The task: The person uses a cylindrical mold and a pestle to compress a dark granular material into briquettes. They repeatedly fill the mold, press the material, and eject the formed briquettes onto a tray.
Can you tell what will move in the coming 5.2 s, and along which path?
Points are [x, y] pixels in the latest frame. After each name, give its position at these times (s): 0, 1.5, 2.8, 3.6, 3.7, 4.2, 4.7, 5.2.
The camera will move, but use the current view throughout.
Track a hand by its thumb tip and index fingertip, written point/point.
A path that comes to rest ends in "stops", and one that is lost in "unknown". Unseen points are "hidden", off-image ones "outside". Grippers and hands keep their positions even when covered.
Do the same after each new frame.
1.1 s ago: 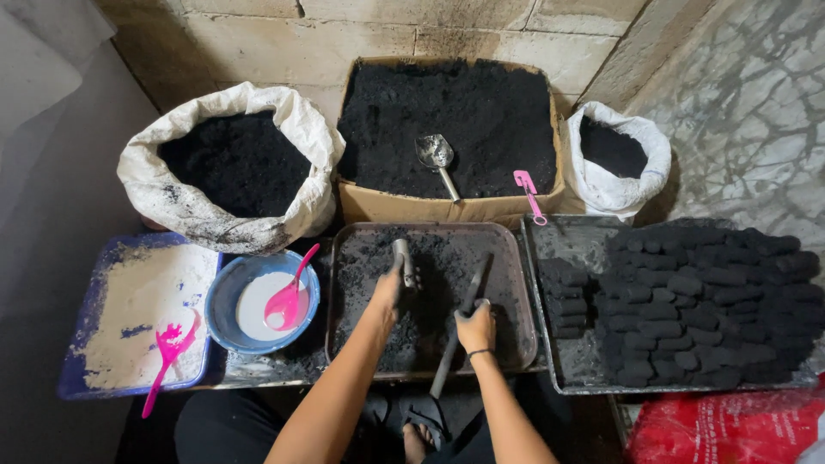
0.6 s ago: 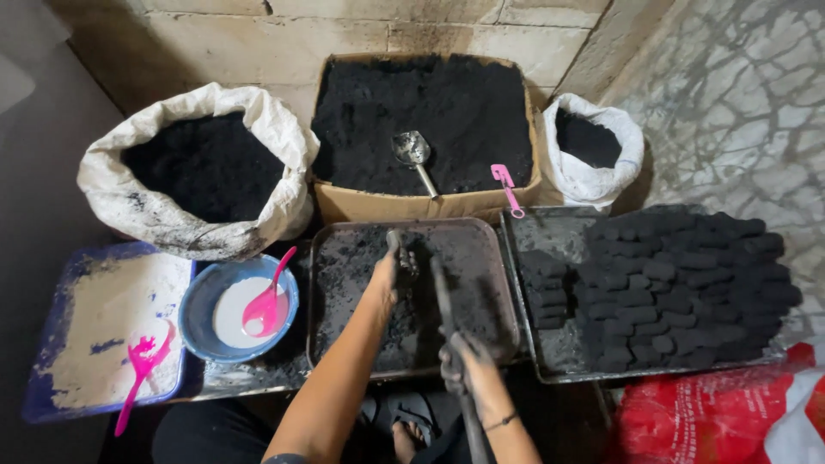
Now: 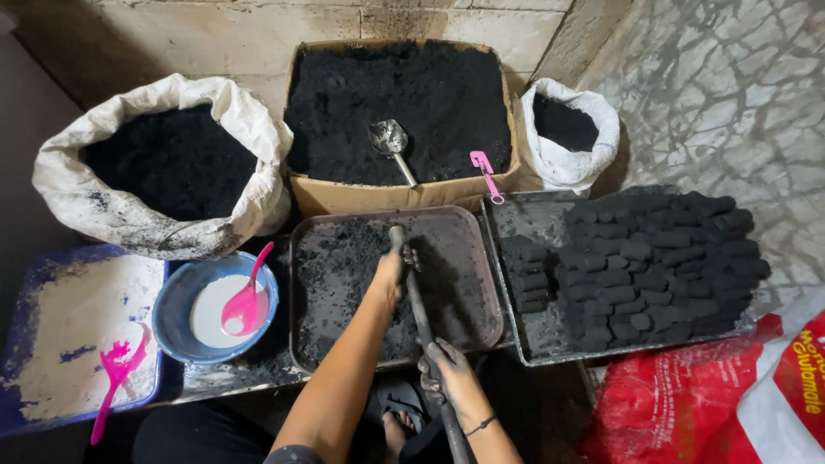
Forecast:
metal cylindrical mold: [400, 245] [362, 249] [337, 274] stops
long dark pestle rod: [433, 358] [447, 364] [445, 285] stops
black cylindrical briquette: hidden [434, 255] [388, 261] [402, 279] [407, 282] [546, 272] [548, 317] [540, 320]
left hand: [402, 238]/[412, 250] [375, 246]/[364, 252] [370, 250]/[384, 266] [408, 272]/[393, 270] [412, 273]/[395, 274] [367, 270]/[360, 277] [326, 277]/[312, 279] [345, 290]/[323, 286]
right hand: [429, 343]/[418, 343] [429, 341]/[431, 346] [383, 280]/[400, 239] [381, 295]/[403, 253] [387, 295]/[407, 257] [523, 270]/[562, 267] [528, 319]/[564, 314] [527, 318]/[558, 318]

